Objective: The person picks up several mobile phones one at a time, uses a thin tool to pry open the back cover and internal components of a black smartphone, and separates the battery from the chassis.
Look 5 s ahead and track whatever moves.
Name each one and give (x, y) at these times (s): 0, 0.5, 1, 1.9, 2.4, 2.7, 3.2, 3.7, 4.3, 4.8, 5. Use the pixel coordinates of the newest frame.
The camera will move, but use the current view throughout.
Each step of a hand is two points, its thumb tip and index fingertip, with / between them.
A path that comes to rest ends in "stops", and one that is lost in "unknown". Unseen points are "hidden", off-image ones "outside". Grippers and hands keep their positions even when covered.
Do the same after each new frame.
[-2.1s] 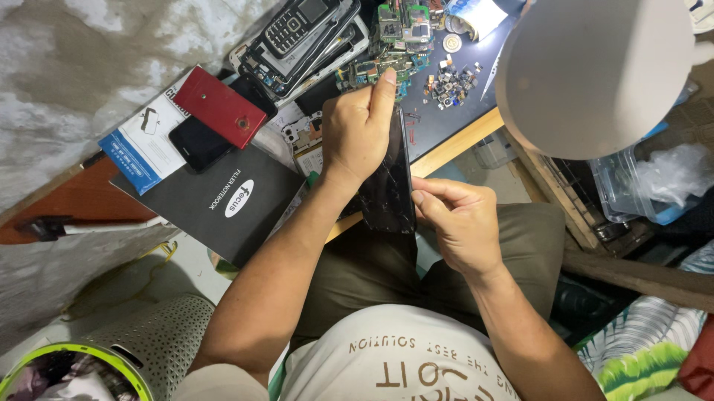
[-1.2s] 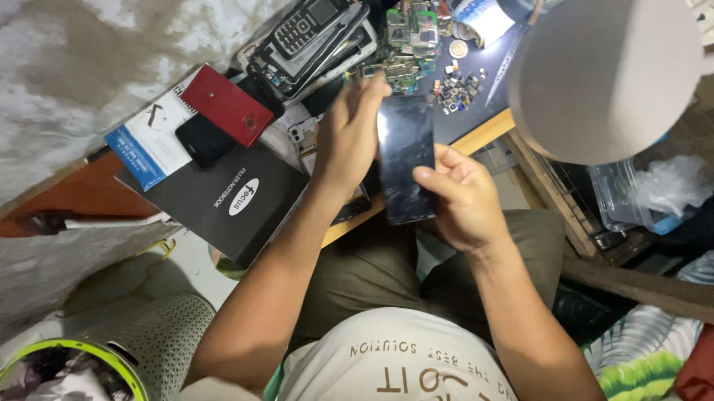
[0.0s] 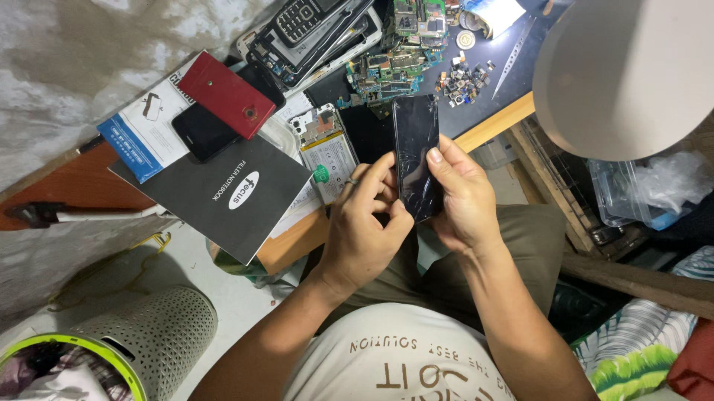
black smartphone with cracked screen: (417, 158) (411, 170) (407, 182) (413, 180) (415, 179) (414, 178) (415, 182) (414, 185) (410, 187) (407, 191) (407, 193)
left hand: (399, 205)/(397, 153) (404, 204)/(373, 127) (395, 194)/(379, 118) (403, 206)/(385, 113) (401, 202)/(386, 116) (397, 194)/(386, 114) (402, 199)/(386, 117) (392, 193)/(384, 125) (382, 172)/(379, 136) (368, 163)/(375, 151) (366, 164)/(375, 155)
right hand: (432, 152)/(413, 134) (425, 161)/(407, 138) (418, 173)/(401, 150) (423, 170)/(404, 149) (428, 170)/(410, 150) (429, 169)/(412, 148) (430, 172)/(412, 153) (427, 175)/(410, 157) (423, 179)/(409, 157) (420, 183)/(409, 158) (420, 186)/(411, 158)

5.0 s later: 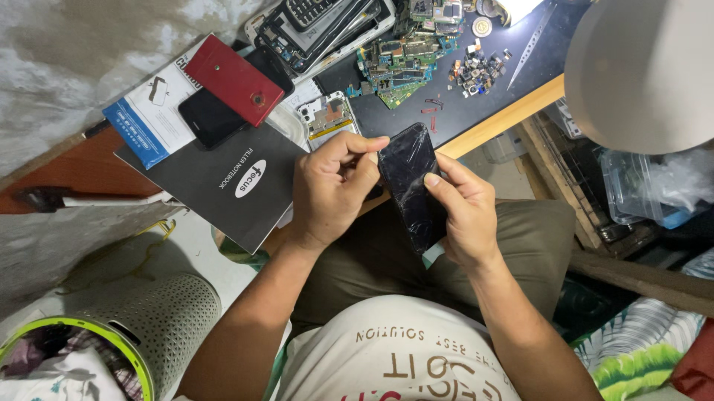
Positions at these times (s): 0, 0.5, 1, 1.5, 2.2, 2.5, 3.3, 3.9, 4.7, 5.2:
black smartphone with cracked screen: (415, 186) (422, 187) (427, 189) (427, 177) (441, 187) (443, 189) (434, 185) (437, 184) (424, 159) (421, 156)
left hand: (375, 155)/(384, 146) (379, 165)/(387, 152) (386, 170)/(392, 146) (380, 170)/(393, 146) (400, 194)/(412, 181) (402, 189)/(415, 179) (416, 181)/(422, 165) (421, 179)/(421, 149) (414, 219)/(408, 176) (416, 218)/(405, 169)
right hand: (428, 178)/(419, 150) (434, 180)/(425, 151) (438, 181)/(426, 155) (411, 218)/(441, 143) (427, 226)/(449, 152) (432, 226)/(450, 154) (417, 212)/(441, 156) (426, 203)/(441, 154) (424, 157)/(428, 131) (417, 155)/(428, 128)

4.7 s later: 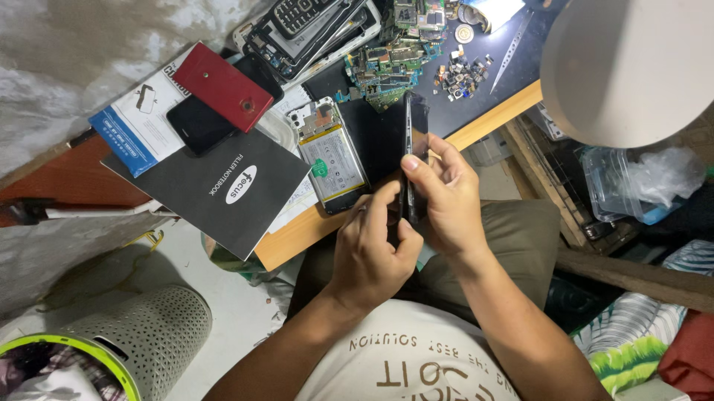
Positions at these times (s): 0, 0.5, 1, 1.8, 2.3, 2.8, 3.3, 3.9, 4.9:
black smartphone with cracked screen: (413, 162) (409, 158) (395, 154) (386, 142) (382, 137) (385, 134) (388, 128) (391, 131) (375, 139)
left hand: (405, 220)/(397, 178) (406, 219)/(394, 172) (399, 214)/(382, 169) (407, 195)/(368, 144) (400, 193)/(369, 133) (403, 184)/(370, 129) (397, 187)/(370, 121) (409, 198)/(385, 131) (355, 122)/(347, 93)
right hand: (412, 159)/(415, 134) (405, 157)/(416, 131) (394, 154)/(394, 140) (377, 140)/(379, 140) (381, 134)/(376, 130) (385, 129)/(377, 129) (394, 124)/(375, 136) (412, 122)/(386, 134) (440, 129)/(413, 137)

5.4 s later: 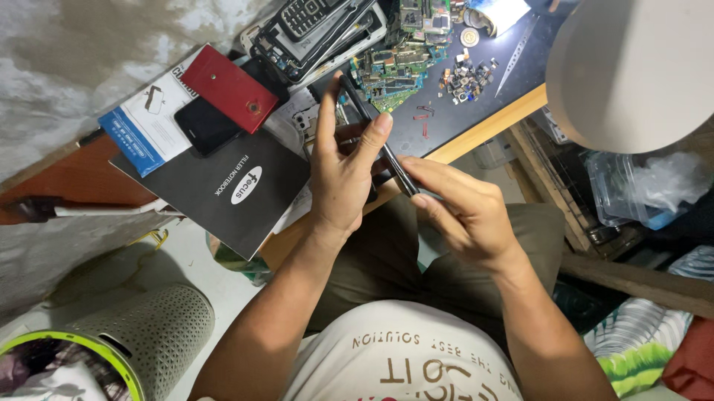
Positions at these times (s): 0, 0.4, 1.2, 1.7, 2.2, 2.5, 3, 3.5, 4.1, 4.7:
black smartphone with cracked screen: (378, 136) (383, 137) (391, 128) (398, 125) (397, 127) (397, 128) (397, 129) (395, 130) (402, 141) (398, 139)
left hand: (382, 119)/(348, 70) (390, 119)/(355, 74) (414, 178)/(364, 84) (428, 177)/(375, 88) (428, 173)/(389, 92) (427, 170)/(398, 92) (424, 169)/(400, 94) (421, 171)/(398, 96) (415, 188)/(407, 106) (415, 186)/(401, 104)
right hand: (416, 198)/(409, 163) (423, 189)/(413, 160) (428, 180)/(422, 155) (428, 168)/(424, 150) (423, 165)/(418, 145) (422, 164)/(419, 147) (421, 158)/(417, 142) (415, 143)/(411, 115) (423, 144)/(423, 70) (416, 122)/(411, 74)

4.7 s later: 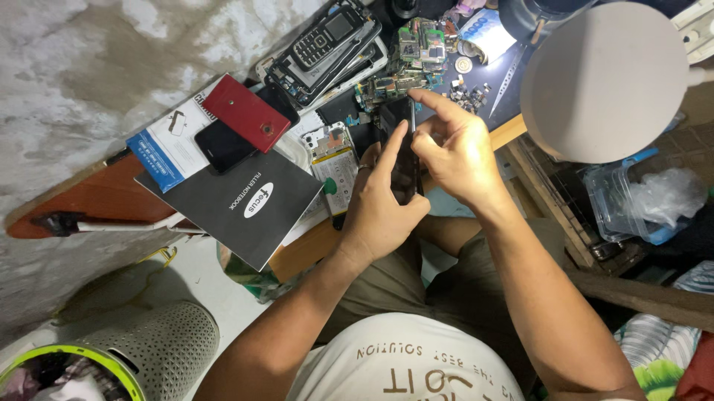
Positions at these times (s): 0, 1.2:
black smartphone with cracked screen: (400, 151) (413, 159)
left hand: (417, 195)/(403, 119) (421, 208)/(424, 131)
right hand: (417, 136)/(412, 93) (447, 112)/(434, 107)

